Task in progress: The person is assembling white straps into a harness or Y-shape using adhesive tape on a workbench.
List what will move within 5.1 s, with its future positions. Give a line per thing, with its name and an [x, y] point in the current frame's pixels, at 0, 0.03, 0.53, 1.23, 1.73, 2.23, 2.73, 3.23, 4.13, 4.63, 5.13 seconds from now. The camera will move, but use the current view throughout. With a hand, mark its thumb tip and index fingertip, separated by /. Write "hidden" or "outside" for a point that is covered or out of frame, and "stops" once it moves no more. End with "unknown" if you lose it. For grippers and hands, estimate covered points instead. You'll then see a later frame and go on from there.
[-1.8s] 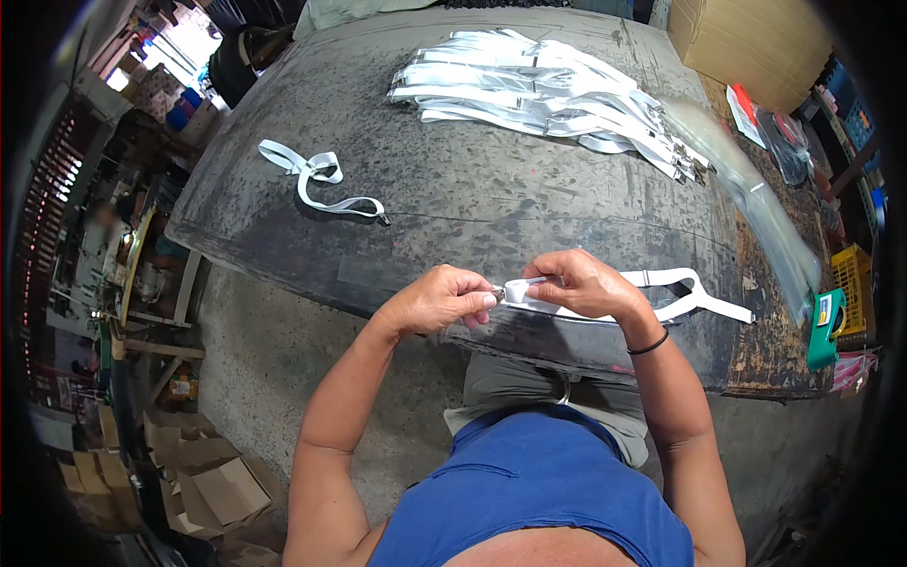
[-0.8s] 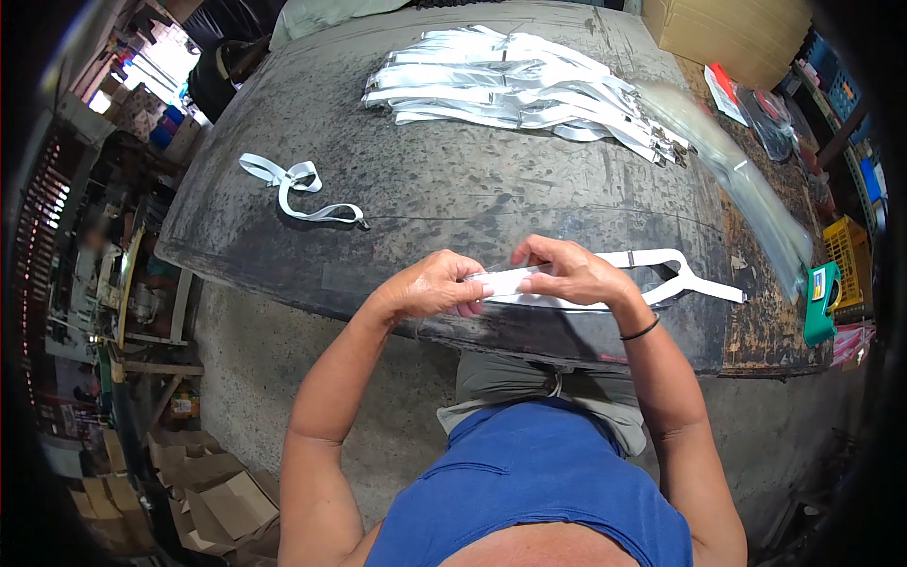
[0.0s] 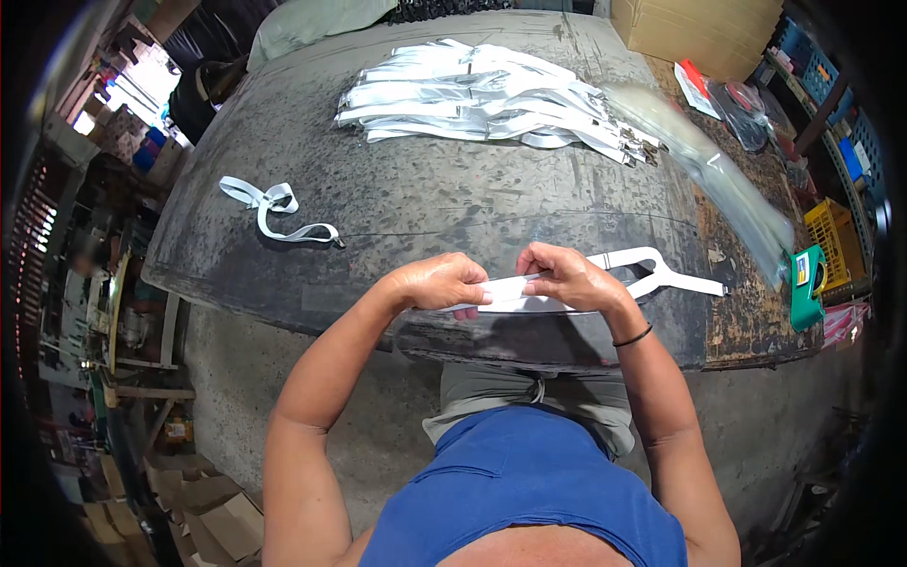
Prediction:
white Y-shaped suspenders: [609, 261] [611, 260] [613, 258] [601, 255] [595, 251] [590, 250] [591, 250] [620, 250] [570, 250] [582, 255] [600, 259]
clear plastic sleeve piece: hidden hidden hidden hidden [364, 321] [314, 220] [316, 221] [316, 221] [316, 221] hidden hidden
left hand: [493, 296]/[487, 302] [493, 297]/[487, 303] [518, 292]/[505, 299] [527, 269]/[514, 284] [369, 310]/[367, 303] [287, 210]/[276, 185] [492, 244]/[487, 234] [491, 248]/[480, 243] [546, 254]/[533, 251] [570, 262]/[558, 259] [586, 264]/[575, 261]
right hand: [524, 291]/[523, 275] [526, 290]/[524, 275] [523, 289]/[523, 276] [523, 274]/[529, 278] [530, 244]/[537, 253] [515, 224]/[521, 234] [519, 230]/[526, 233] [541, 247]/[544, 243] [583, 254]/[586, 251] [601, 256]/[599, 252] [617, 263]/[613, 260]

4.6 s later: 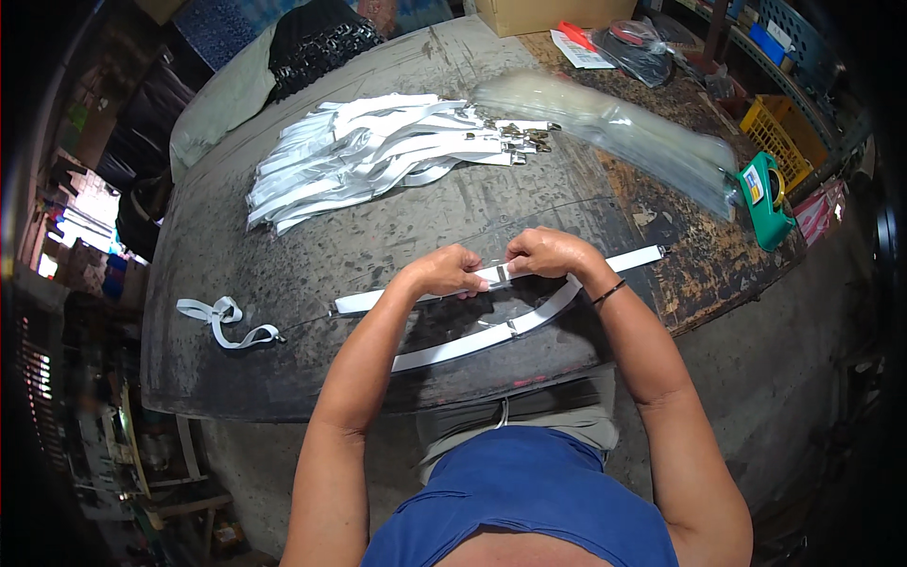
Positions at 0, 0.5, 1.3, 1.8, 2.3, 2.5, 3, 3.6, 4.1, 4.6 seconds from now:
white Y-shaped suspenders: [496, 275] [516, 272] [533, 274] [547, 276] [548, 279] [552, 280] [564, 282] [566, 286] [537, 271] [512, 273]
left hand: [485, 287]/[474, 287] [502, 283]/[492, 282] [525, 284]/[514, 284] [523, 288]/[511, 286] [530, 288]/[514, 287] [541, 288]/[526, 289] [555, 289]/[542, 290] [565, 289]/[556, 286] [403, 382]/[383, 343] [340, 369]/[333, 349]
right hand: [515, 270]/[514, 264] [533, 270]/[531, 266] [544, 276]/[541, 272] [571, 278]/[568, 274] [564, 273]/[568, 275] [563, 273]/[567, 274] [578, 278]/[579, 274] [572, 276]/[573, 275] [589, 271]/[592, 270] [555, 275]/[560, 273]

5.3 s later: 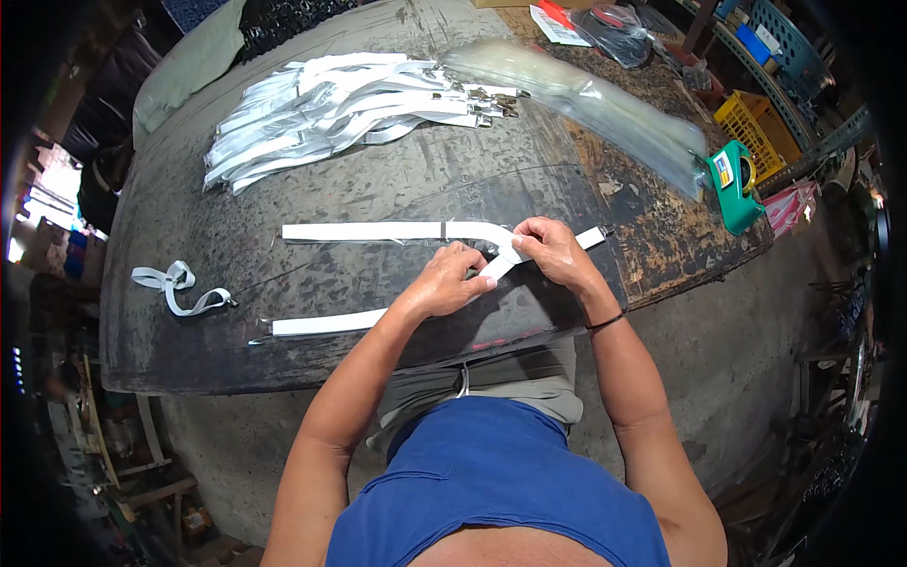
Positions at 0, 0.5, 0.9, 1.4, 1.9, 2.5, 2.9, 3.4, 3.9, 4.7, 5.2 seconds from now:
white Y-shaped suspenders: [496, 238] [499, 245] [499, 248] [497, 252] [497, 249] [510, 255] [506, 264] [510, 265] [510, 265] [500, 253] [498, 257]
left hand: [491, 283]/[480, 273] [491, 281]/[481, 278] [490, 284]/[481, 281] [494, 271]/[483, 271] [499, 270]/[487, 266] [486, 251]/[490, 232] [491, 235]/[490, 228] [508, 250]/[502, 251] [500, 257]/[495, 245] [475, 272]/[463, 256] [483, 273]/[474, 269]
right hand: [515, 239]/[518, 242] [515, 234]/[517, 234] [509, 233]/[512, 230] [516, 256]/[513, 252] [512, 259]/[510, 255] [530, 264]/[534, 248] [526, 267]/[526, 255] [528, 255]/[524, 252] stops

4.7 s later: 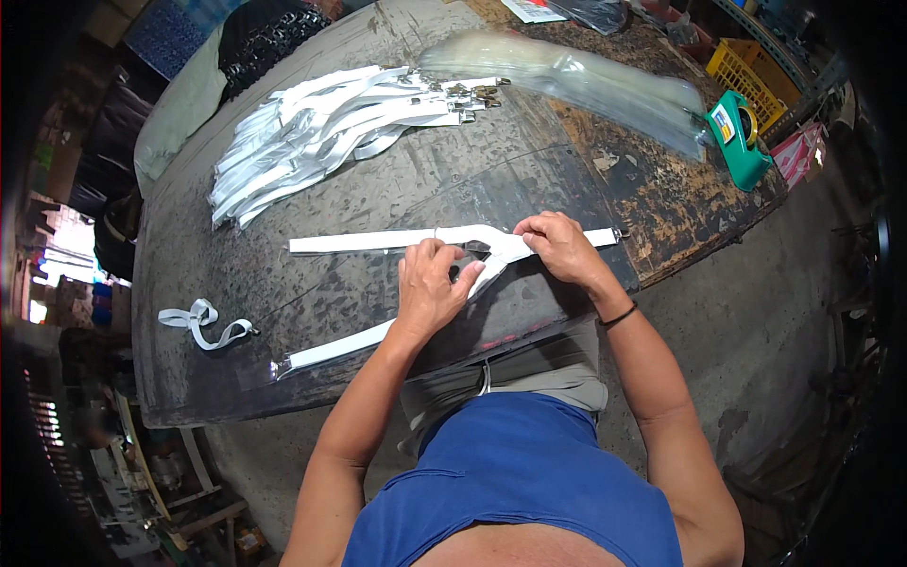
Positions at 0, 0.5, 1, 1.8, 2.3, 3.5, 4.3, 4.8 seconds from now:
left hand: [479, 270]/[466, 255] [490, 269]/[480, 266] [494, 270]/[483, 265] [483, 260]/[486, 245] [504, 249]/[491, 244] [496, 248]/[501, 246] [499, 260]/[506, 248] [506, 284]/[507, 253]
right hand: [526, 236]/[521, 233] [527, 242]/[522, 237] [517, 265]/[520, 257] [547, 243]/[540, 237] [535, 250]/[533, 244] [515, 264]/[525, 258] stops

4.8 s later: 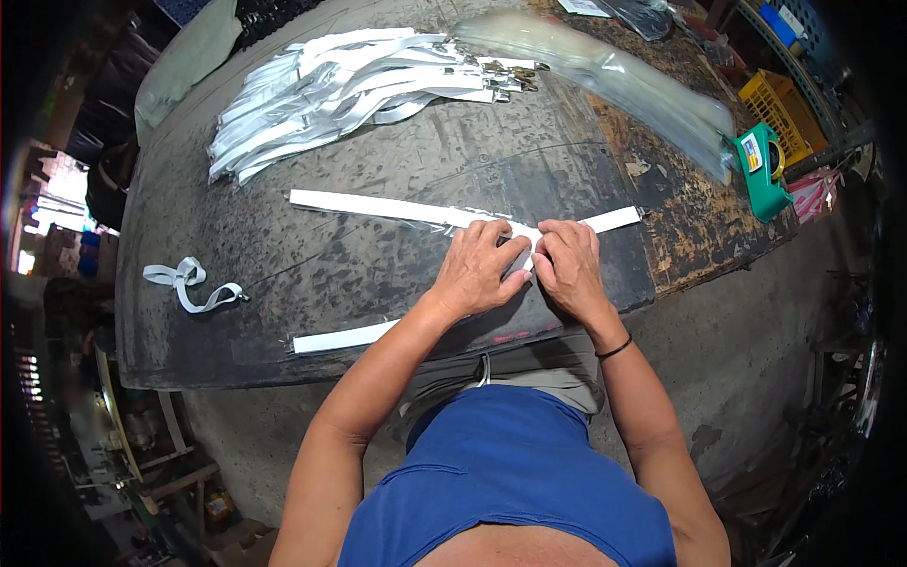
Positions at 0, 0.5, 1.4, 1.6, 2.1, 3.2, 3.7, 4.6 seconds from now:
left hand: [521, 277]/[526, 245] [524, 257]/[525, 243] [525, 250]/[522, 246] [525, 252]/[523, 245] [522, 255]/[521, 247] [524, 253]/[524, 244] [517, 273]/[524, 254] [527, 284]/[529, 254]
right hand: [539, 256]/[544, 249] [538, 253]/[543, 246] [561, 258]/[545, 240] [561, 258]/[544, 243] [548, 238]/[536, 229] [560, 267]/[542, 249] [571, 264]/[555, 246] [564, 273]/[544, 254]

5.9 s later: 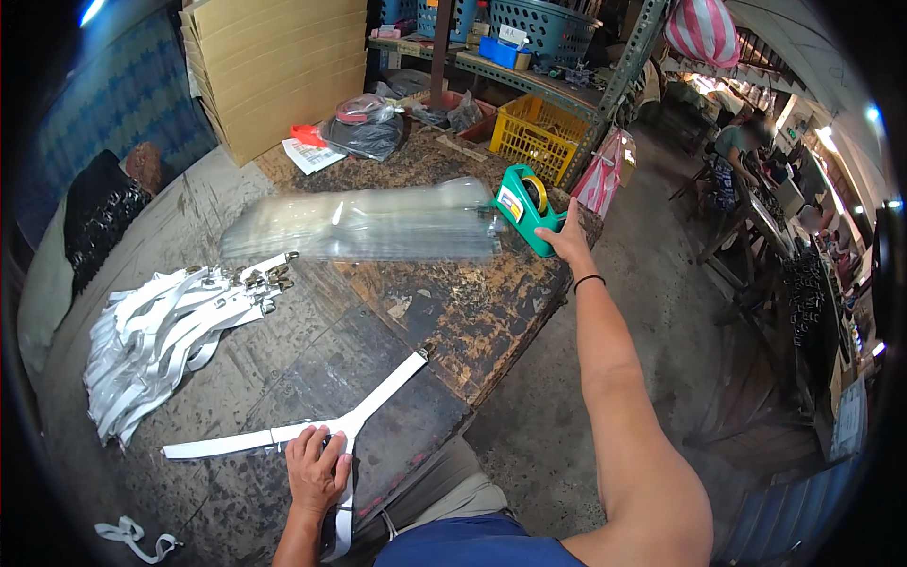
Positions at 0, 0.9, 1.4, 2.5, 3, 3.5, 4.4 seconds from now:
green tape dispenser: [529, 210] [530, 245] stops
right hand: [540, 223]/[572, 196] [556, 243]/[558, 247] [550, 238]/[554, 241] [568, 255]/[569, 248] [577, 253]/[572, 248] [565, 258]/[572, 244] [547, 343]/[550, 325]

